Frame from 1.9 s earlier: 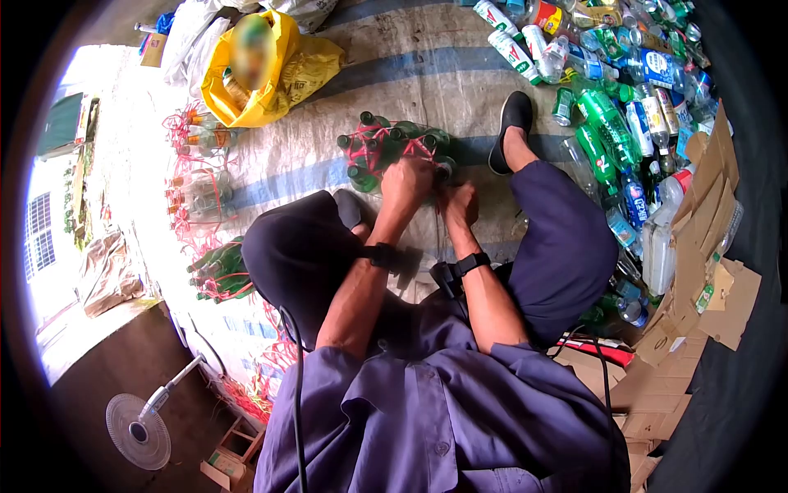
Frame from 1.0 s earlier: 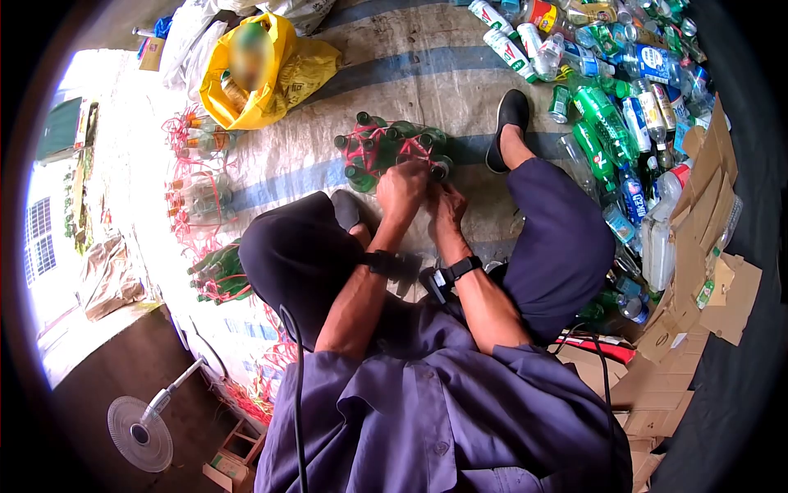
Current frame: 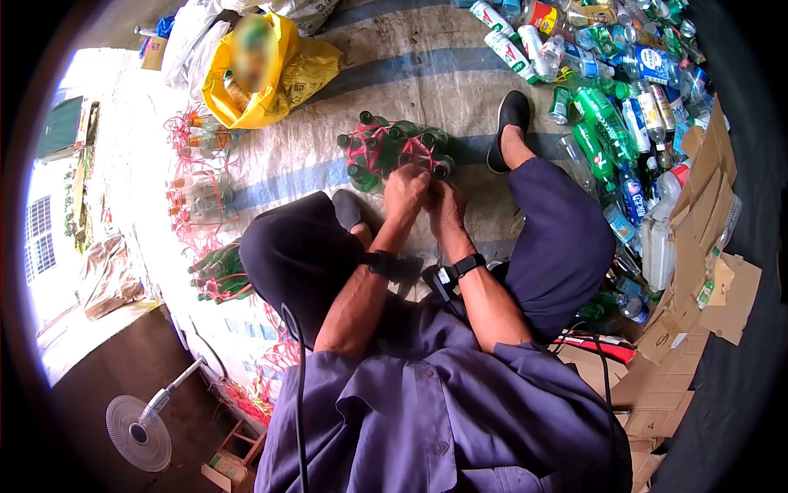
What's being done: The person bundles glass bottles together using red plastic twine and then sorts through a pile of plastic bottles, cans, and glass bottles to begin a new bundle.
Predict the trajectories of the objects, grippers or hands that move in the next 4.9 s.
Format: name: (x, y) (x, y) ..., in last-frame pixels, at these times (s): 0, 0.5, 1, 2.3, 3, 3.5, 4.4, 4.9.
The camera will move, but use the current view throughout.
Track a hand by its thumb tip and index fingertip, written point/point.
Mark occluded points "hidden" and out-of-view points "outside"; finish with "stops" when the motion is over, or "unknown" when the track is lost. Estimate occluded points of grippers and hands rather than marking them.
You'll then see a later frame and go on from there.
right hand: (434, 174)/(430, 175) (434, 175)/(434, 188) (430, 173)/(429, 181) (424, 195)/(427, 210) (417, 201)/(421, 194) (418, 200)/(419, 189) (426, 186)/(427, 199) (424, 198)/(422, 197)

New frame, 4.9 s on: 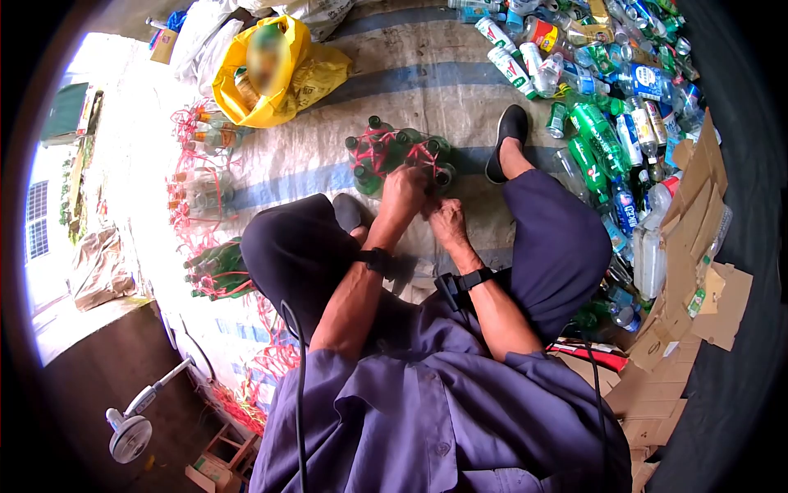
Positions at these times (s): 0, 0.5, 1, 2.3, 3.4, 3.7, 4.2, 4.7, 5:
bundle of green glass bottles tied with red twine: (398, 157) (397, 160) (401, 192) (401, 192) (406, 161) (405, 160) (409, 160) (407, 161) (393, 160)
left hand: (421, 179)/(422, 177) (417, 176)/(421, 172) (362, 145)/(358, 136) (277, 215)/(280, 215) (371, 150)/(365, 122) (372, 149)/(366, 126) (372, 151)/(362, 126) (371, 149)/(362, 124) (368, 153)/(352, 127)
right hand: (425, 202)/(424, 201) (425, 202)/(422, 206) (466, 186)/(466, 183) (468, 153)/(470, 157) (432, 188)/(418, 191) (434, 177)/(416, 178) (442, 181)/(428, 182) (459, 175)/(455, 177) (481, 117)/(479, 116)

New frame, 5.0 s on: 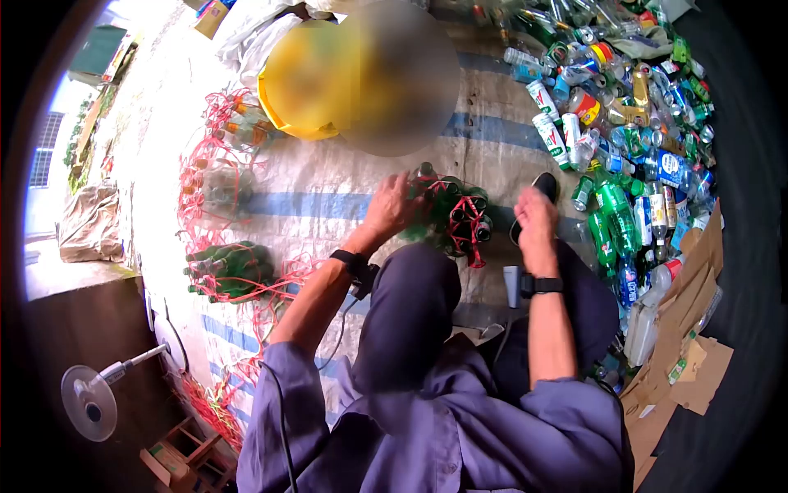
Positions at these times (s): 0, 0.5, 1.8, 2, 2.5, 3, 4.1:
bundle of green glass bottles tied with red twine: (446, 214) (434, 212) (432, 209) (433, 208) (432, 212) (422, 219) (407, 217)
loose length of red plastic twine: (291, 277) (291, 277) (291, 277) (291, 277) (291, 277) (291, 277) (313, 300)
left hand: (420, 201)/(408, 170) (446, 226)/(462, 200) (446, 223)/(461, 200) (446, 223)/(465, 197) (444, 224)/(456, 202) (393, 245)/(384, 214) (354, 313)/(348, 314)
right hand: (532, 190)/(528, 187) (546, 196)/(535, 201) (482, 221)/(483, 225) (481, 226)/(485, 222) (479, 242)/(487, 228) (477, 241)/(484, 226) (460, 239)/(464, 221)

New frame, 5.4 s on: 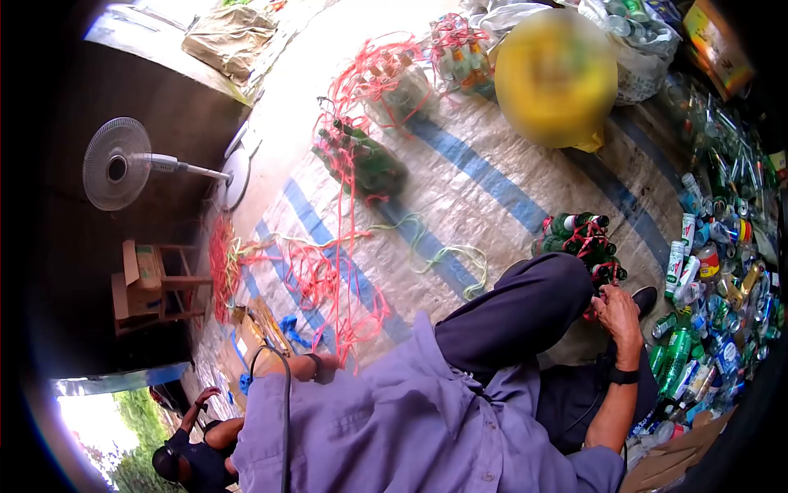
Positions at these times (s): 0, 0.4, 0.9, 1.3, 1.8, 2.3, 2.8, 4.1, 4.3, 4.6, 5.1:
bundle of green glass bottles tied with red twine: (581, 253) (583, 251) (579, 253) (579, 249) (581, 244) (578, 245) (578, 248) (596, 259) stops
loose length of red plastic twine: (357, 325) (330, 329) (354, 329) (371, 319) (377, 321) (383, 324) stops
pale green cord: (443, 259) (443, 259) (443, 259) (443, 259) (462, 250) (402, 246) (305, 235) (324, 236) stops
left hand: (336, 373)/(334, 370) (286, 346)/(284, 344) (351, 374)/(352, 372) (417, 320)/(419, 313) (461, 270)/(458, 266) (385, 254)/(366, 242) (317, 243)/(312, 248) (594, 269)/(622, 262) (592, 267)/(616, 259) (588, 272)/(588, 259) (586, 271)/(587, 260)
right hand: (596, 297)/(605, 288) (592, 300)/(600, 290) (593, 295)/(596, 288) (593, 299)/(598, 291) (596, 301)/(603, 292) (594, 298)/(601, 288) (592, 299)/(600, 290) (634, 320)/(643, 306) (629, 321)/(639, 306) (627, 320)/(637, 305) (622, 316)/(634, 302)

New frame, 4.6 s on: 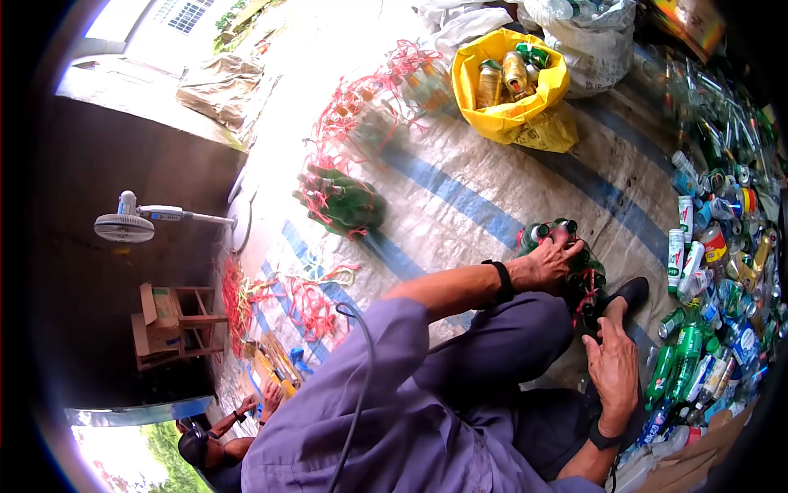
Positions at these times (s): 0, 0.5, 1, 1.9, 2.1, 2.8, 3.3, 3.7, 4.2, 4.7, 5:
bundle of green glass bottles tied with red twine: (561, 266) (562, 265) (563, 264) (544, 263) (541, 274) (532, 260) (530, 259) (520, 263) (462, 224) (421, 166) (423, 162)
left hand: (557, 285)/(558, 270) (555, 283)/(557, 271) (556, 285)/(557, 271) (595, 420)/(605, 400) (550, 470)/(556, 456) (516, 347)/(515, 342) (514, 298)/(516, 294) (512, 286)/(515, 283) (460, 206)/(463, 212) (388, 129)/(393, 137) (397, 130)/(404, 140)
right hand: (593, 336)/(605, 318) (586, 333)/(600, 315) (586, 334)/(599, 314) (563, 306)/(581, 274) (558, 298)/(581, 253) (549, 287)/(560, 237) (545, 281)/(550, 239) (523, 274)/(534, 239) (445, 212)/(446, 181) (403, 156)/(399, 131) (398, 160)/(395, 136)

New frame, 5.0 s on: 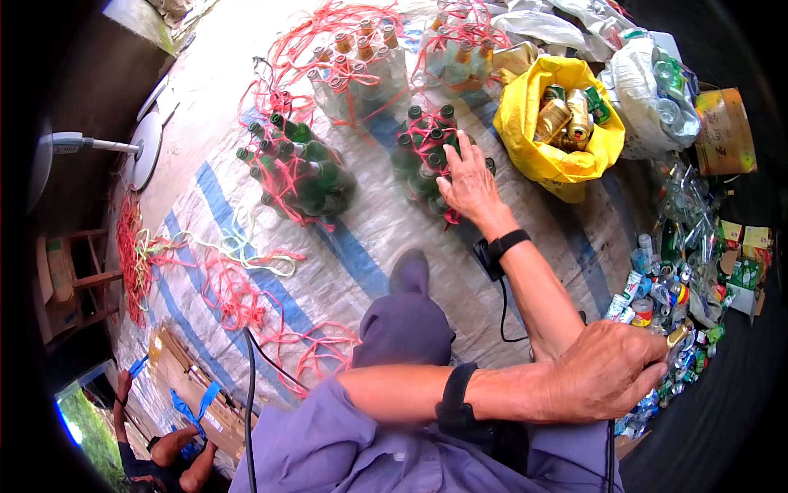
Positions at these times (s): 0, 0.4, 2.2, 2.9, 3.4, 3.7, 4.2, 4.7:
left hand: (659, 364)/(648, 361) (651, 376)/(645, 369) (585, 411)/(583, 404) (619, 419)/(613, 416) (630, 406)/(624, 407) (627, 407)/(622, 407) (634, 407)/(625, 408) (631, 397)/(620, 395)
right hand: (442, 176)/(450, 142) (530, 243)/(535, 222) (535, 438)/(531, 437) (634, 273)/(624, 266) (580, 194)/(568, 197) (582, 205)/(571, 204) (640, 281)/(632, 277) (612, 433)/(608, 430)

